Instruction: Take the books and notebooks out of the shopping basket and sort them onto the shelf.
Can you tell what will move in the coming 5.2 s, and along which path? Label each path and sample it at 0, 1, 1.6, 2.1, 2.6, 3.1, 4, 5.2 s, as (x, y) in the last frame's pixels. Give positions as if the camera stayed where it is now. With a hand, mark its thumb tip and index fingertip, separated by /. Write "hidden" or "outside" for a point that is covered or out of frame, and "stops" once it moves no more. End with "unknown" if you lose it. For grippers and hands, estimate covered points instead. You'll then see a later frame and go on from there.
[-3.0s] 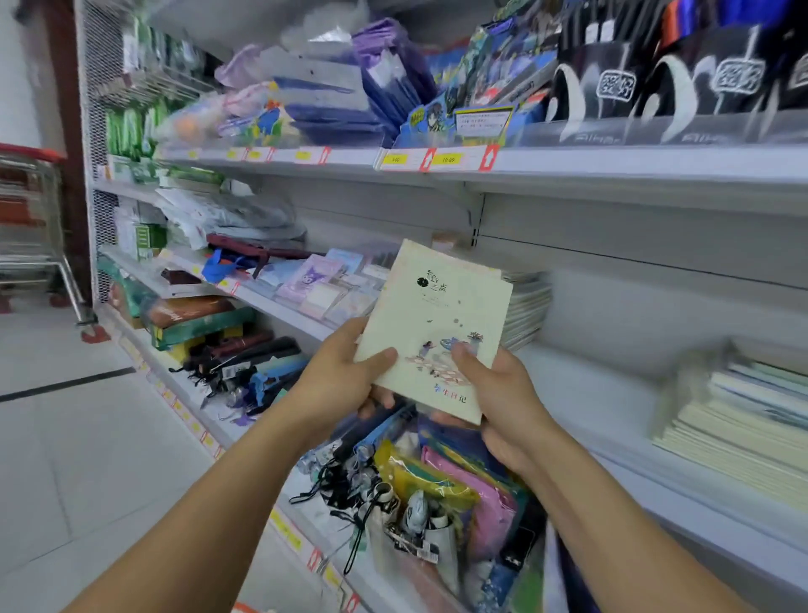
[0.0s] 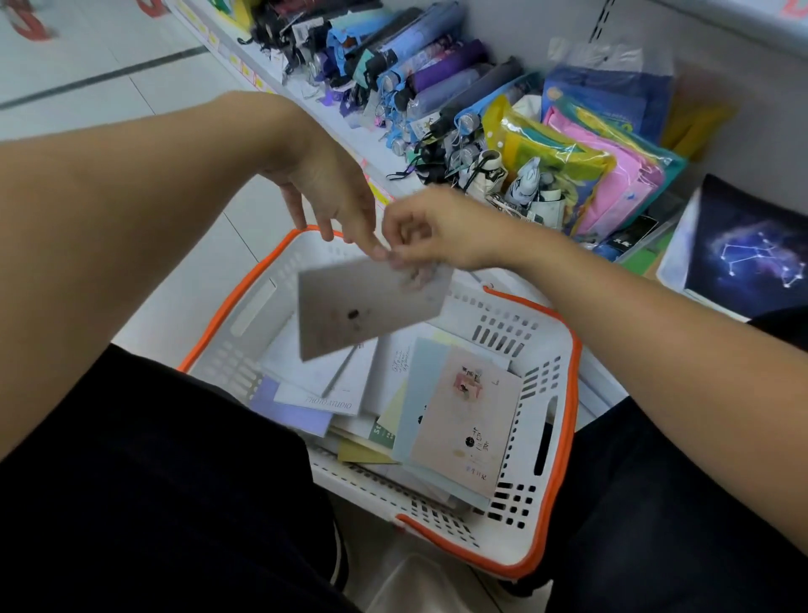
pale pink notebook: (372, 305) (328, 243) (383, 220) outside outside outside outside hidden
pale pink notebook: (467, 420) (471, 436) (392, 191) outside hidden outside outside hidden
light blue notebook: (423, 398) (423, 398) (423, 398) (423, 398) (423, 398) (423, 398) (423, 398) (312, 275)
left hand: (372, 263)/(369, 251) (333, 224)/(331, 221) (405, 194)/(407, 182) (356, 12)/outside outside outside (495, 28)/(477, 63) (319, 253)/(326, 256)
right hand: (389, 266)/(399, 252) (465, 387)/(447, 378) (420, 170)/(424, 154) (467, 36)/(455, 39) outside outside outside (344, 248)/(356, 244)

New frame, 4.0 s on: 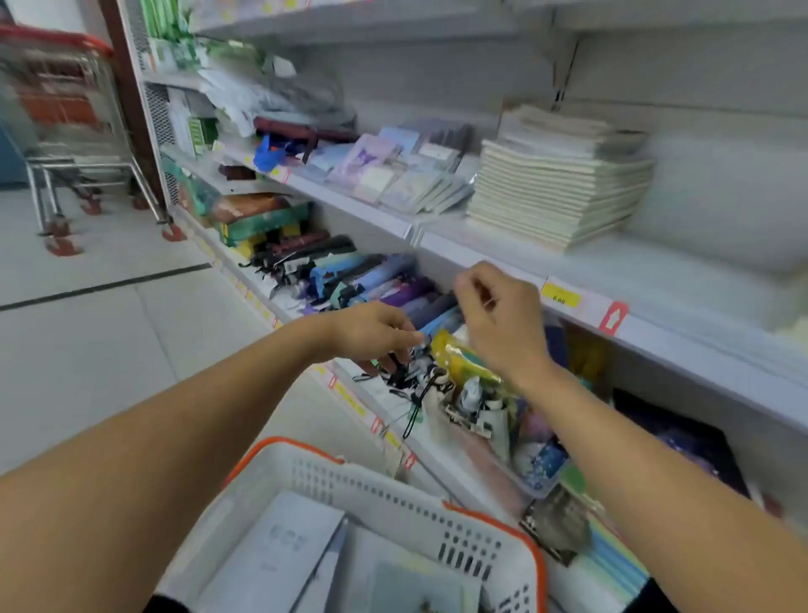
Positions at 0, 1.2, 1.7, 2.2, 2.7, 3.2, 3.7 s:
light blue notebook: (414, 591) (261, 583) (247, 552) (319, 510) (377, 322) (492, 164) (559, 99)
light blue notebook: outside outside outside (311, 564) (369, 339) (495, 153) (561, 97)
left hand: (421, 333)/(412, 348) (276, 506)/(282, 505) (259, 467)/(283, 449) (339, 460)/(336, 454) (352, 314)/(354, 252) (431, 210)/(430, 187) (438, 166)/(442, 173)
right hand: (463, 277)/(462, 294) (301, 496)/(313, 488) outside (360, 441)/(369, 419) (435, 299)/(446, 287) (507, 224)/(512, 188) (571, 119)/(577, 117)

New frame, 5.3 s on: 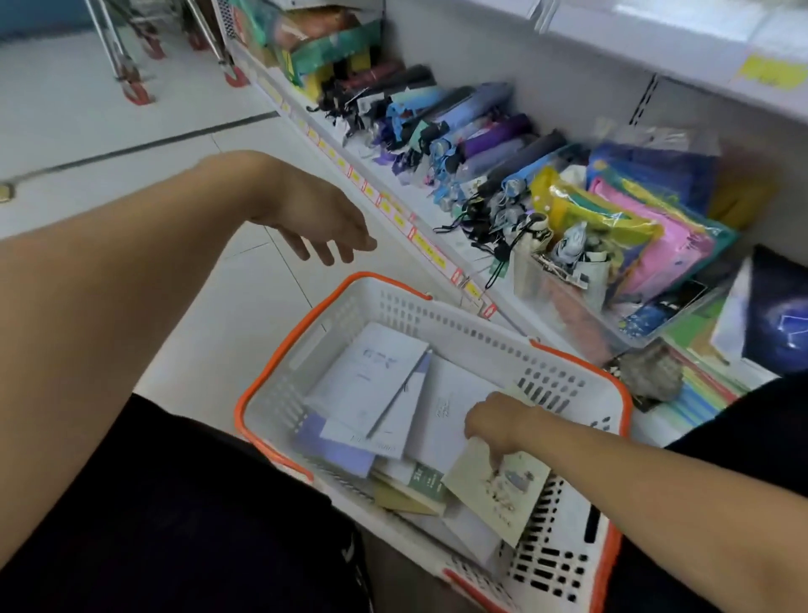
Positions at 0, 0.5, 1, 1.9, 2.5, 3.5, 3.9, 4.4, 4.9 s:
pale yellow illustrated notebook: (497, 480) (315, 303) (281, 285) (294, 182) (479, 46) outside hidden hidden hidden
small white notebook: (367, 377) (367, 377) (361, 374) (420, 150) (484, 29) outside outside outside outside
right hand: (498, 471)/(474, 434) (350, 280)/(356, 242) (360, 438)/(379, 378) (473, 133)/(474, 156) (561, 65)/(527, 84) outside outside outside outside

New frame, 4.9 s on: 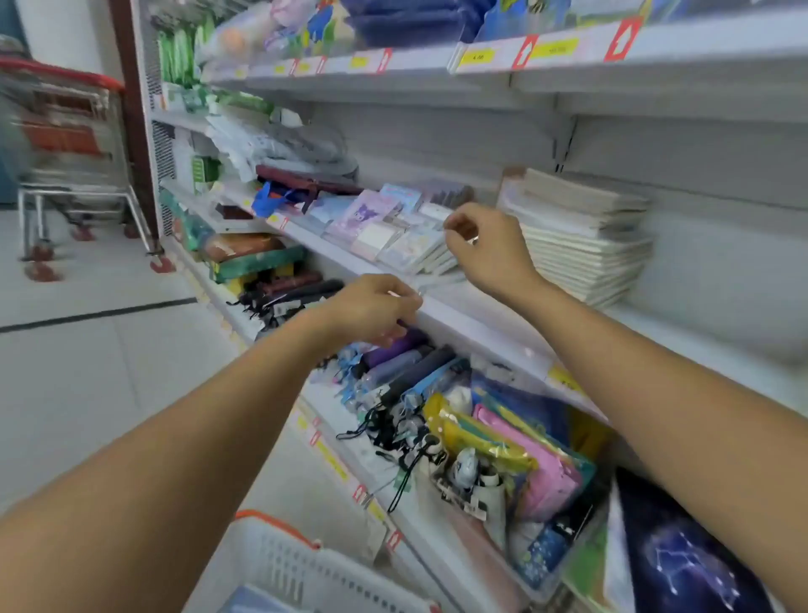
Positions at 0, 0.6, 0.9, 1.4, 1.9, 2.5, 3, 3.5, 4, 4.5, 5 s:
white notebook with blue band: hidden outside outside outside outside (298, 357) (628, 159) (620, 159) (593, 173) (586, 173) hidden
white notebook with blue band: outside outside outside outside outside (371, 392) (631, 153) (620, 153) (594, 166) (586, 168) hidden
left hand: (418, 296)/(414, 303) (105, 562)/(99, 559) (130, 577)/(105, 567) (101, 559)/(106, 552) (96, 563)/(98, 557) (269, 376)/(285, 357) (552, 146)/(548, 164) (583, 177)/(524, 174) (540, 194)/(524, 179) (373, 354)/(378, 349) outside
right hand: (452, 234)/(446, 233) outside outside/(267, 601) outside outside (424, 359)/(413, 357) (637, 171)/(629, 169) (588, 181)/(589, 187) (595, 185)/(613, 203) (438, 380)/(430, 386) outside

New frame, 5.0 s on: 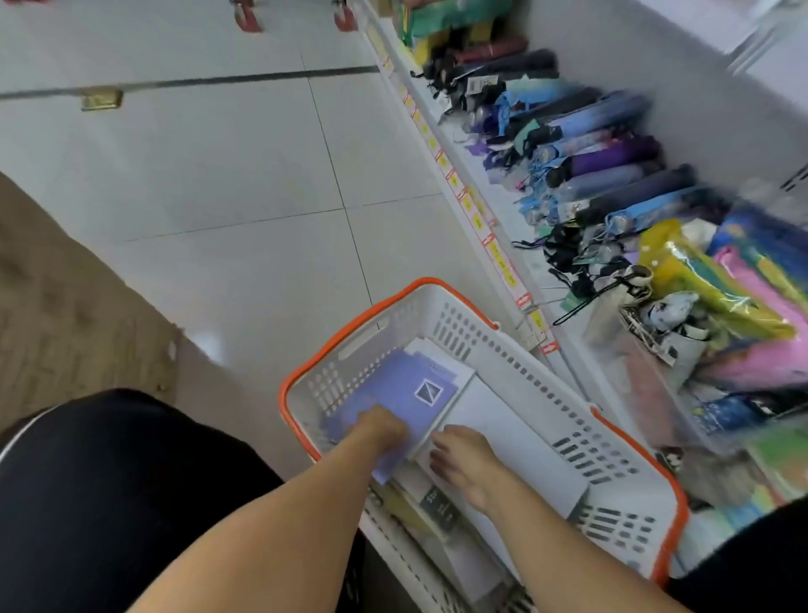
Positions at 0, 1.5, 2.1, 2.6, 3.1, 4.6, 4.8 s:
purple notebook: (394, 402) (467, 429) (484, 452) (452, 449) (530, 387) hidden hidden
white and lilac picture notebook: (442, 361) (415, 383) (424, 404) (409, 395) (496, 351) hidden hidden
left hand: (396, 428)/(387, 424) (381, 397)/(361, 383) (398, 409)/(381, 402) (444, 465)/(433, 460) (459, 370)/(468, 356) outside outside
right hand: (429, 440)/(434, 438) (503, 446)/(505, 447) (526, 474)/(518, 465) (486, 453)/(482, 453) (524, 398)/(538, 390) unknown

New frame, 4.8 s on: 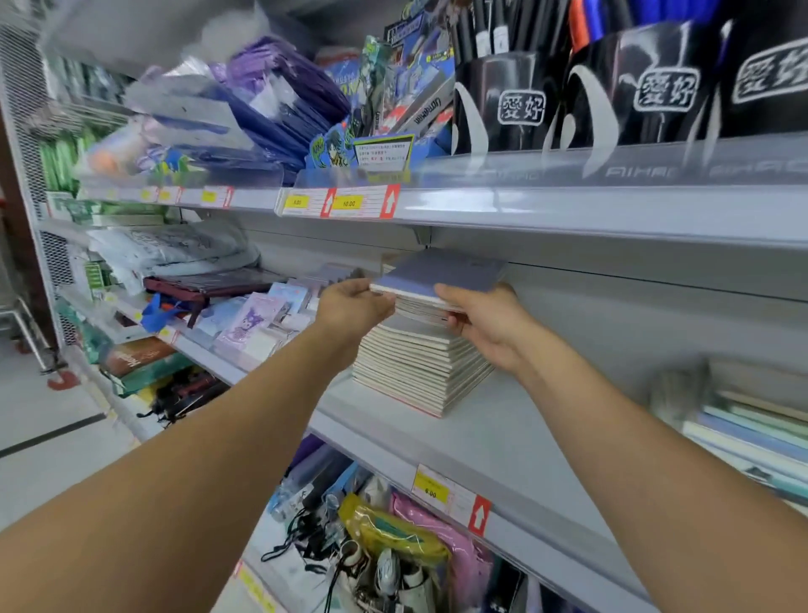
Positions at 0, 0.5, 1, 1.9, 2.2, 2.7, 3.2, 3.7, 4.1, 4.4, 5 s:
purple notebook: (439, 276) (445, 259) (442, 266) stops
white and lilac picture notebook: (437, 284) (444, 264) (424, 307) hidden hidden hidden hidden hidden hidden hidden hidden
large notebook with green landscape: outside outside outside outside outside outside outside outside outside outside (554, 552)
large notebook with blue landscape: outside outside outside outside outside outside outside outside outside (336, 578) (561, 530)
left hand: (392, 304)/(376, 292) (398, 266)/(393, 260) (312, 394)/(314, 389) outside outside outside outside outside outside (280, 495)/(303, 478) (482, 565)/(488, 474)
right hand: (434, 289)/(444, 290) (441, 274)/(476, 276) (426, 398)/(418, 395) outside outside outside outside outside outside (420, 572)/(409, 552) (608, 533)/(603, 502)

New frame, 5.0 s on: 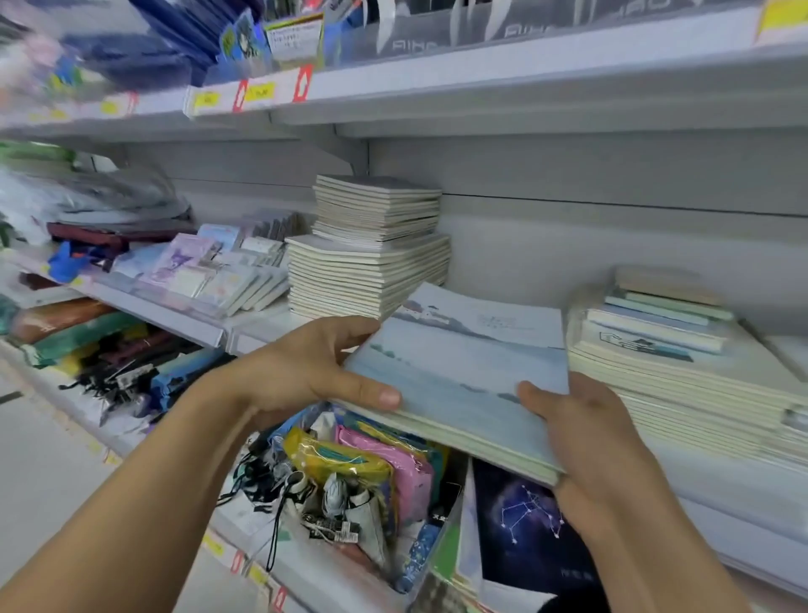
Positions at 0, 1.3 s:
large notebook with green landscape: (457, 389) (467, 344)
large notebook with blue landscape: (465, 373) (467, 336)
left hand: (392, 408)/(407, 350) (324, 370)/(326, 348)
right hand: (512, 386)/(510, 364) (379, 348)/(382, 327)

